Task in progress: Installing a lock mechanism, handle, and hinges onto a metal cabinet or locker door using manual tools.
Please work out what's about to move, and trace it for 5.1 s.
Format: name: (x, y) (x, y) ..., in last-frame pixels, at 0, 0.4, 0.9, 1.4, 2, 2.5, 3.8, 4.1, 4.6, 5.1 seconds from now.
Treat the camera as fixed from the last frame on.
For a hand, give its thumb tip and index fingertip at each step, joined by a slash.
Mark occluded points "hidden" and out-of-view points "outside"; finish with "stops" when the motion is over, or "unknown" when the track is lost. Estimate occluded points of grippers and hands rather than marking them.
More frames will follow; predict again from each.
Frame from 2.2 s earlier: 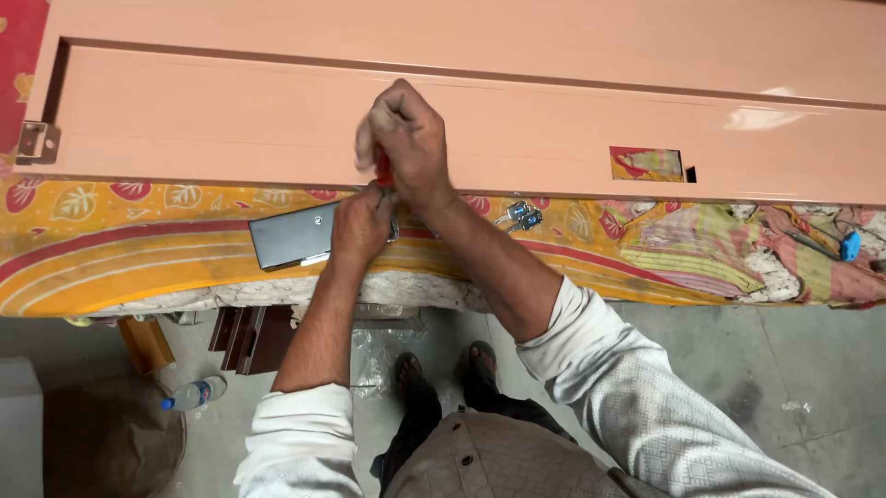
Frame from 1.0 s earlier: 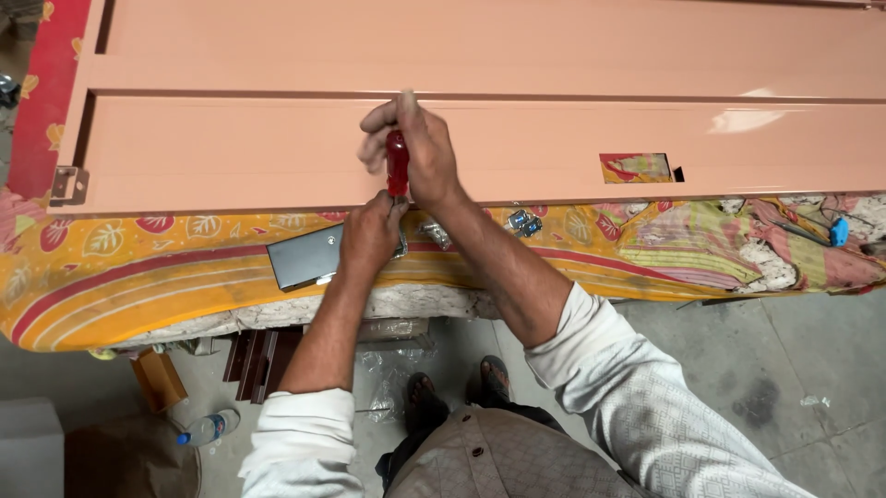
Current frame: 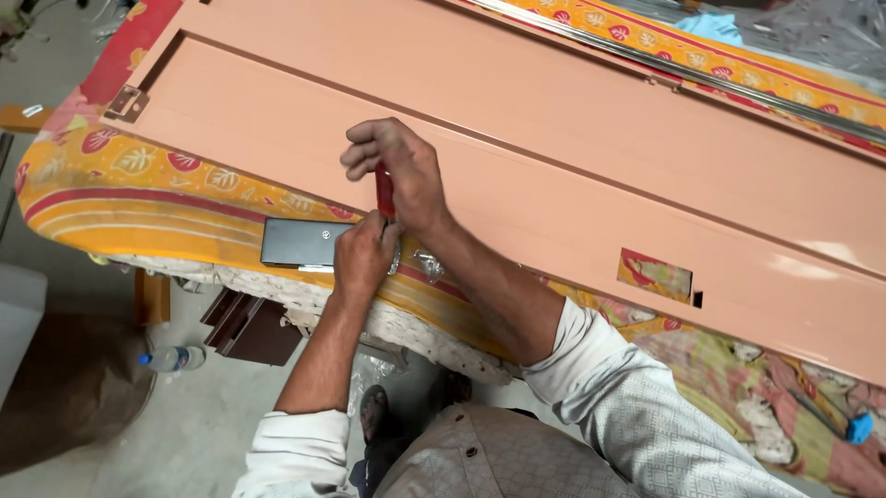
red-handled screwdriver: (386, 201) (403, 197) (381, 199) (379, 194) (399, 195) (538, 171) (300, 174) (300, 174) (302, 136) (287, 184)
dark metal lock cover box: (318, 243) (329, 246) (319, 251) (320, 251) (324, 250) (315, 259) (346, 240) (342, 240) (334, 241) (341, 246)
left hand: (399, 223)/(384, 223) (403, 246)/(394, 221) (393, 254)/(388, 234) (392, 250)/(392, 236) (403, 254)/(394, 236) (399, 248)/(372, 236) (344, 218)/(333, 217) (336, 215)/(331, 214) (330, 218)/(326, 215) (337, 219)/(329, 218)
right hand: (392, 125)/(352, 144) (393, 129)/(366, 163) (364, 136)/(338, 150) (362, 138)/(348, 135) (414, 129)/(371, 131) (606, 91)/(543, 96) (258, 108)/(270, 133) (266, 117)/(277, 135) (255, 117)/(274, 133) (261, 126)/(270, 159)

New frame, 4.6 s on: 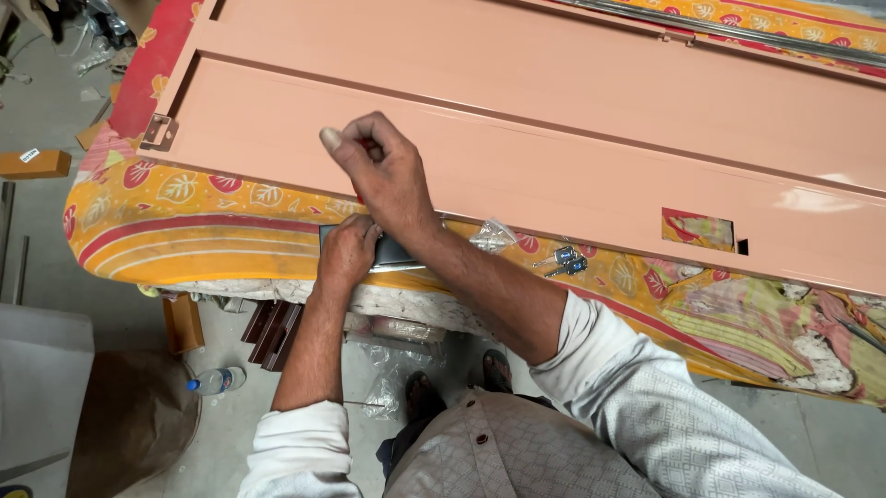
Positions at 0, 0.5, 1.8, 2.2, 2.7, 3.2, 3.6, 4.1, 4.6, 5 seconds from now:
red-handled screwdriver: (372, 152) (362, 200) (386, 146) (347, 145) (363, 193) (355, 123) (375, 195) (371, 185) (364, 171) (358, 177)
left hand: (380, 226)/(376, 223) (388, 227)/(379, 227) (385, 232)/(384, 221) (385, 229)/(373, 226) (392, 223)/(392, 215) (388, 215)/(377, 211) (401, 223)/(394, 216) (399, 220)/(388, 221) (392, 216)/(389, 206) (397, 215)/(383, 217)
right hand: (332, 138)/(344, 152) (337, 147)/(344, 177) (350, 116)/(350, 123) (304, 125)/(315, 129) (327, 147)/(328, 157) (306, 109)/(322, 124) (347, 156)/(342, 169) (345, 116)/(347, 129) (327, 121)/(348, 134) (322, 115)/(329, 129)

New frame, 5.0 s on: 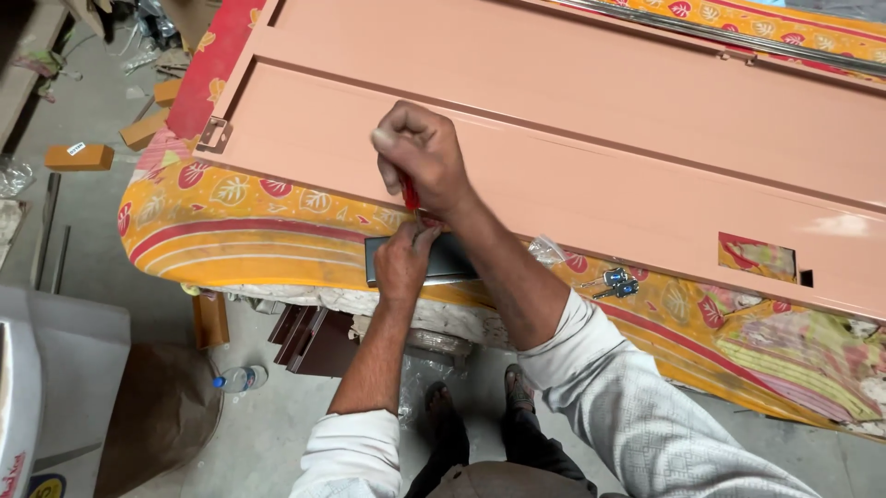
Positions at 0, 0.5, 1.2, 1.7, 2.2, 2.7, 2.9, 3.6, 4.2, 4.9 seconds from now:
red-handled screwdriver: (410, 194) (420, 185) (433, 145) (415, 148) (408, 151) (415, 149) (406, 140) (405, 189) (400, 177) (408, 195)
left hand: (435, 229)/(421, 231) (434, 234)/(424, 221) (416, 235)/(410, 237) (416, 235)/(416, 224) (419, 235)/(412, 232) (417, 235)/(413, 229) (419, 235)/(411, 227) (425, 229)/(420, 223) stops
right hand: (379, 134)/(383, 148) (412, 119)/(399, 164) (401, 117)/(398, 127) (378, 124)/(383, 138) (368, 129)/(373, 132) (377, 133)/(386, 136) (374, 126)/(377, 126) (372, 140)/(382, 169) (381, 106)/(375, 142) (382, 133)/(382, 143)

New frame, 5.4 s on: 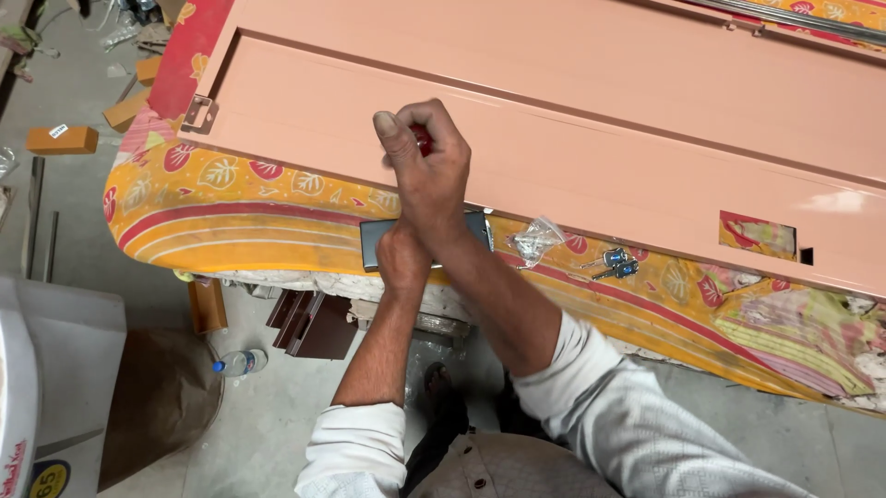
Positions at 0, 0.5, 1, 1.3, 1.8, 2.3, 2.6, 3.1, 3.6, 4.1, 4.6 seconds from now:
red-handled screwdriver: (421, 141) (401, 163) (388, 186) (390, 186) (394, 187) (397, 187) (388, 157) (516, 186) (579, 249) (574, 241) (574, 241)
dark metal lock cover box: (422, 241) (430, 248) (432, 253) (420, 252) (422, 256) (428, 261) (428, 250) (419, 251) (463, 236) (358, 243) (287, 247)
chrome lock handle mechanism: (489, 230) (485, 231) (482, 233) (480, 234) (481, 236) (481, 229) (480, 224) (483, 247) (482, 239) (407, 242) (407, 242)
left hand: (427, 225)/(416, 218) (431, 218)/(422, 213) (424, 220)/(411, 227) (415, 222)/(407, 226) (413, 229)/(406, 230) (425, 235)/(421, 225) (417, 225)/(408, 222) (484, 241)/(476, 231) (471, 270)/(457, 202) unknown
right hand: (382, 118)/(391, 135) (366, 128)/(379, 132) (357, 116)/(351, 146) (375, 121)/(366, 143) (381, 120)/(363, 141) (380, 134)/(352, 161) (349, 161)/(365, 120) (507, 206)/(511, 180) (589, 265)/(583, 243) outside outside

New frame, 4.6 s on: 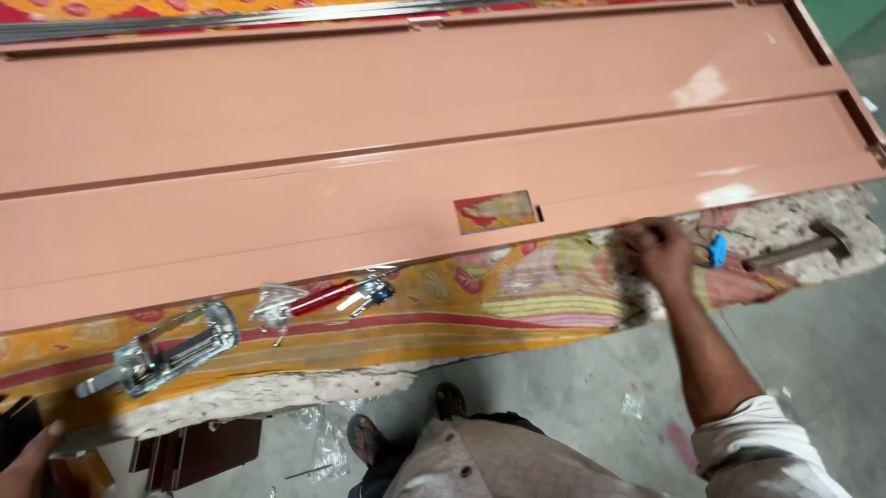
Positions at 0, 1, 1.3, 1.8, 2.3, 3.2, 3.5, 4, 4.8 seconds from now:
dark metal lock cover box: (19, 426) outside stops
chrome lock handle mechanism: (169, 351) (207, 360) (208, 361) (202, 369) (270, 378) (106, 446) (91, 418) (60, 401) (39, 389)
blue T-handle hex key: (718, 250) (718, 250) (718, 250) (696, 232) (552, 248) (107, 408) (152, 351) (163, 364) (90, 310)
left hand: (53, 440)/(45, 434) (174, 362)/(158, 354) (179, 364)/(163, 356) (231, 405)/(186, 350) (207, 390)/(277, 329) (71, 445)/(131, 368) (52, 412)/(103, 337) (59, 415)/(74, 324) outside/(61, 313)
right hand: (638, 231)/(644, 226) (424, 306)/(422, 297) (486, 287)/(485, 278) (688, 231)/(702, 224) (549, 252)/(561, 232) (204, 321)/(206, 298) (206, 295)/(211, 287) (210, 305)/(215, 303) (168, 255)/(144, 228)

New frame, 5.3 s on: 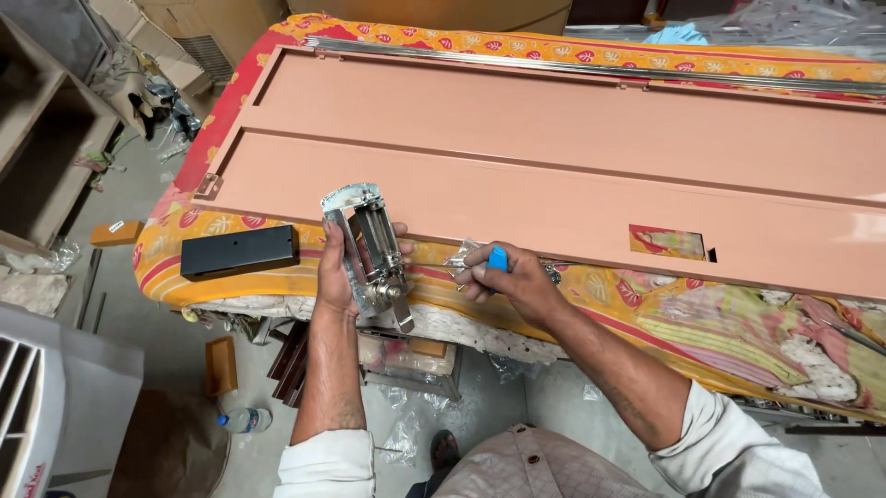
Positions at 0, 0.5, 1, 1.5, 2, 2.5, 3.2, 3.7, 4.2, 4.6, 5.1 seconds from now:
chrome lock handle mechanism: (368, 252) (373, 256) (380, 258) (347, 235) (334, 258) (275, 313) (384, 337) (414, 274) (383, 269) (371, 257) (299, 286)
blue T-handle hex key: (496, 260) (489, 262) (479, 282) (457, 241) (460, 266) (462, 281) stops
hammer: hidden hidden hidden hidden hidden hidden hidden (810, 224) (598, 317) (532, 306) (476, 282)
left hand: (321, 222)/(381, 213) (339, 234)/(390, 221) (366, 252)/(384, 215) (317, 216)/(352, 190) (347, 215)/(317, 214) (218, 310)/(267, 279) (333, 351)/(350, 303) (357, 286)/(389, 236) (326, 295)/(354, 238) (313, 278)/(345, 229) (249, 291)/(281, 259)
right hand: (480, 268)/(470, 263) (472, 269)/(461, 263) (466, 276)/(454, 267) (482, 234)/(474, 211) (436, 290)/(430, 282) (615, 279)/(618, 272) outside (754, 250)/(747, 252) (548, 299)/(523, 321) (515, 297)/(482, 309) (477, 283)/(479, 278)

